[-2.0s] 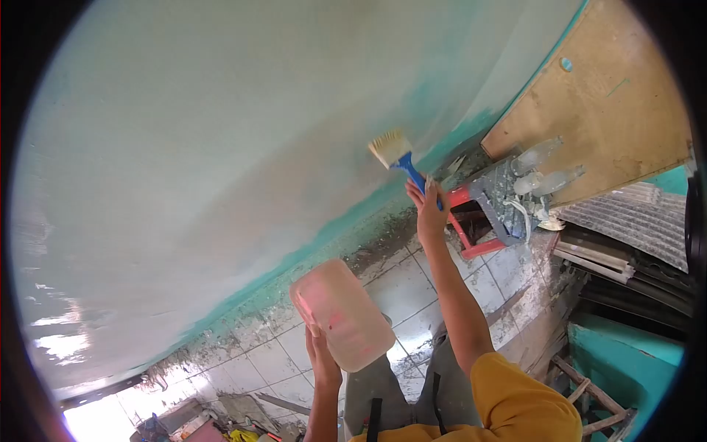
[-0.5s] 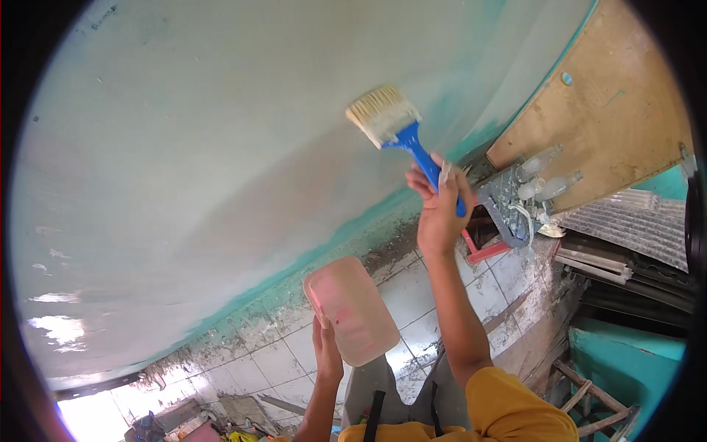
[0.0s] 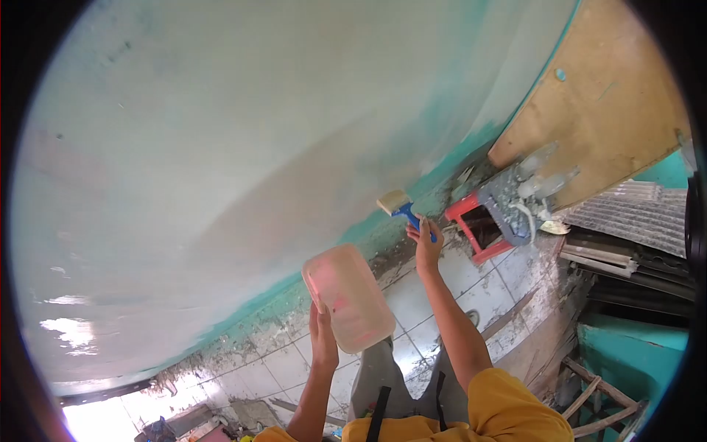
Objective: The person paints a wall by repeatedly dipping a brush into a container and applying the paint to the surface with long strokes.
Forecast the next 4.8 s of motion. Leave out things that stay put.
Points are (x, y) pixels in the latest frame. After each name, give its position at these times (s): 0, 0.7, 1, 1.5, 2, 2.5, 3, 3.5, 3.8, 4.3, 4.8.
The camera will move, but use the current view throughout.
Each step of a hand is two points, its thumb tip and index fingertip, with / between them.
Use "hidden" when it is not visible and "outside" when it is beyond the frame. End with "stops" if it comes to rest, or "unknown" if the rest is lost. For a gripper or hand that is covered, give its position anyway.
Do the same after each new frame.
blue-handled paintbrush: (405, 211) (634, 281) (643, 267) (614, 199) (649, 152) (638, 117) hidden hidden hidden hidden outside
pink translucent plastic paint container: (348, 298) (548, 279) (583, 259) (565, 201) (600, 171) (607, 154) (561, 126) (547, 128) (548, 132) (547, 133) (535, 132)
left hand: (319, 305)/(323, 288) (540, 298)/(507, 275) (586, 266)/(545, 244) (559, 183)/(531, 192) (599, 154)/(571, 165) (606, 138)/(582, 152) (552, 103)/(533, 121) (536, 108)/(519, 129) (536, 112)/(521, 132) (533, 114)/(521, 133) (521, 112)/(513, 134)
right hand: (425, 218)/(416, 215) (654, 258)/(641, 266) (648, 252)/(645, 258) (613, 172)/(616, 191) (656, 138)/(649, 147) (653, 112)/(646, 120) unknown

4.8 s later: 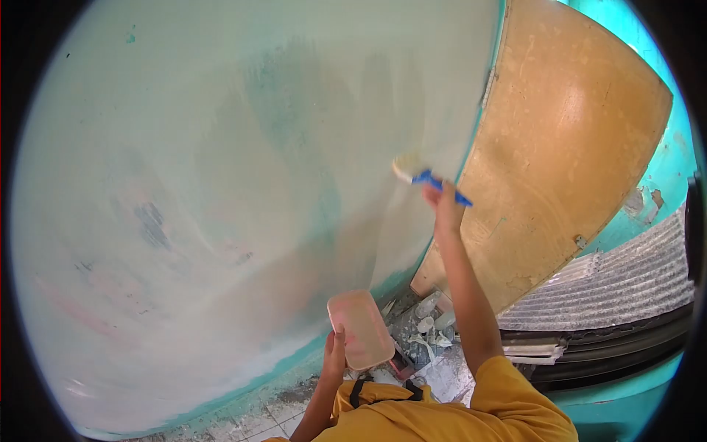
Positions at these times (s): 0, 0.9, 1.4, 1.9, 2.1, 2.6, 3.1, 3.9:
blue-handled paintbrush: (426, 178) (422, 192) (448, 49) (419, 207) (438, 133) (411, 246) (424, 192) (422, 216)
left hand: (339, 326)/(351, 328) (333, 324)/(344, 328) (328, 325)/(340, 328) (330, 324)/(340, 327) (330, 325)/(341, 327) (326, 328)/(336, 331) (333, 323)/(343, 323) (334, 325)/(342, 328)
right hand: (445, 183)/(433, 180) (442, 190)/(430, 186) (472, 58)/(452, 52) (435, 207)/(424, 205) (460, 136)/(445, 132) (424, 246)/(415, 247) (442, 201)/(433, 198) (437, 221)/(428, 218)

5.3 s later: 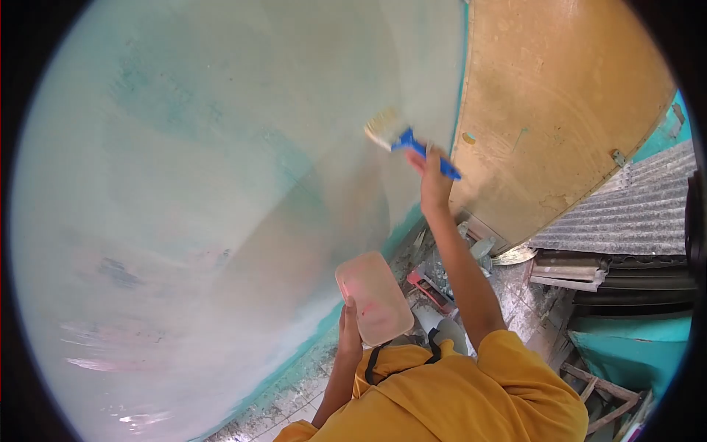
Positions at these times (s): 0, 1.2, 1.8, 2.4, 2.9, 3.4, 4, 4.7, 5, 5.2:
blue-handled paintbrush: (408, 140) (406, 140) (418, 188) (414, 281) (414, 293) (410, 285) (406, 278) (438, 267) (474, 240) (483, 194)
pink translucent plastic paint container: (373, 298) (373, 301) (372, 291) (387, 280) (391, 282) (399, 284) (399, 290) (393, 282) (396, 274) (399, 269)
left hand: (346, 300)/(358, 295) (346, 303)/(357, 298) (345, 293)/(358, 285) (370, 285)/(360, 273) (362, 288)/(377, 276) (367, 288)/(385, 278) (367, 293)/(379, 280) (362, 285)/(375, 275) (363, 278)/(378, 266) (369, 273)/(380, 260)
right hand: (431, 147)/(419, 142) (427, 141)/(416, 142) (435, 187)/(426, 189) (417, 273)/(425, 276) (412, 281)/(423, 285) (410, 273)/(420, 278) (406, 268)/(414, 272) (453, 250)/(453, 264) (497, 229)/(487, 238) (510, 189)/(497, 192)

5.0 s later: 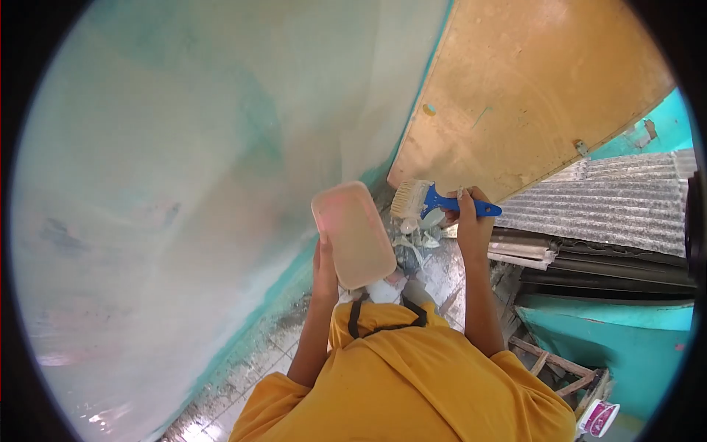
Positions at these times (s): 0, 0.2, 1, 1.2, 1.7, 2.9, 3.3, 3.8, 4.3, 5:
blue-handled paintbrush: (439, 201) (449, 158) (415, 59) outside (413, 81) (419, 38) (392, 128) (419, 66) (392, 138) (386, 149)
pink translucent plastic paint container: (353, 234) (358, 228) (374, 232) (370, 233) (368, 232) (361, 240) (357, 254) (348, 257) (351, 260) (354, 252)
left hand: (321, 237)/(334, 226) (327, 231)/(336, 219) (347, 244)/(353, 231) (342, 242)/(353, 229) (340, 242)/(349, 230) (333, 248)/(343, 236) (329, 258)/(334, 250) (320, 262)/(325, 253) (324, 262)/(328, 255) (326, 253)/(331, 245)
right hand: (463, 192)/(451, 200) (477, 156)/(462, 158) (430, 53)/(418, 56) outside (422, 73)/(415, 79) (440, 37)/(424, 39) (405, 126)/(396, 124) (439, 71)/(423, 66) (404, 139)/(396, 137) (397, 145)/(389, 145)

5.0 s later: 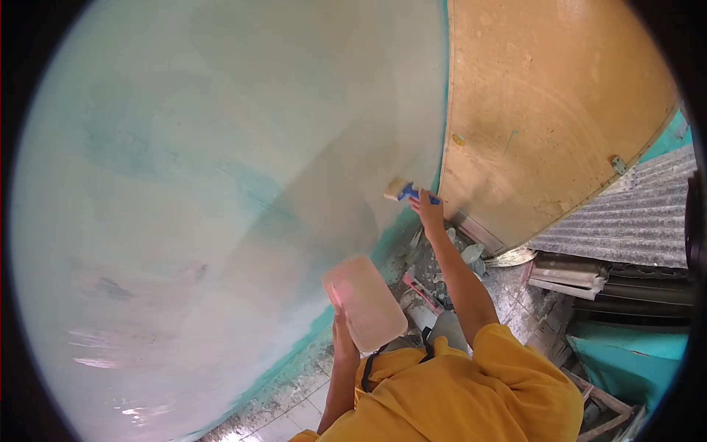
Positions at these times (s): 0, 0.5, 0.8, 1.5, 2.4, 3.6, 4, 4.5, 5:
blue-handled paintbrush: (410, 192) (395, 181) (393, 200) (398, 209) (382, 303) (403, 208) (400, 229) (395, 203) (393, 220)
pink translucent plastic paint container: (365, 304) (360, 307) (355, 312) (353, 309) (365, 298) (378, 325) (360, 330) (357, 342) (364, 340)
left hand: (334, 307)/(347, 295) (329, 312)/(344, 300) (325, 315)/(341, 305) (323, 314)/(339, 305) (346, 302)/(342, 289) (359, 330)/(364, 319) (340, 335)/(344, 326) (337, 348)/(346, 338) (346, 346)/(353, 335)
right hand: (420, 187)/(413, 187) (413, 188)/(405, 184) (405, 197)/(399, 196) (411, 211)/(405, 209) (386, 296)/(392, 300) (420, 215)/(413, 212) (410, 228)/(406, 227) (412, 211)/(405, 206) (404, 218)/(399, 219)

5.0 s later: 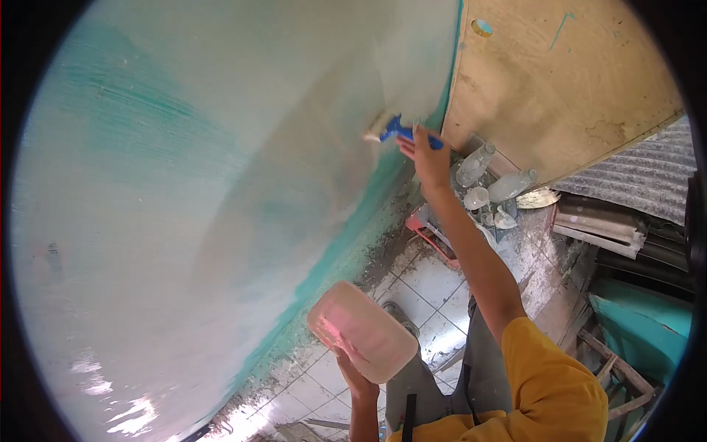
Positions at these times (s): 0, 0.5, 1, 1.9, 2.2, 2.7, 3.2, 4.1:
blue-handled paintbrush: (397, 129) (403, 161) (408, 116) (406, 128) (402, 168) (406, 122) (398, 179) (408, 140)
pink translucent plastic paint container: (362, 331) (366, 324) (372, 321) (373, 321) (377, 320) (374, 322) stops
left hand: (333, 347)/(343, 323) (340, 335)/(350, 317) (343, 333)/(353, 310) (346, 335)/(356, 315) (353, 333)/(360, 314) (348, 337)/(357, 316) (347, 335)/(355, 315) (344, 345)/(351, 317)
right hand: (416, 124)/(405, 128) (419, 161)/(412, 162) (439, 123)/(426, 122) (435, 139)/(424, 135) (418, 169)/(411, 170) (435, 131)/(423, 129) (414, 180)/(408, 181) (428, 135)/(418, 137)

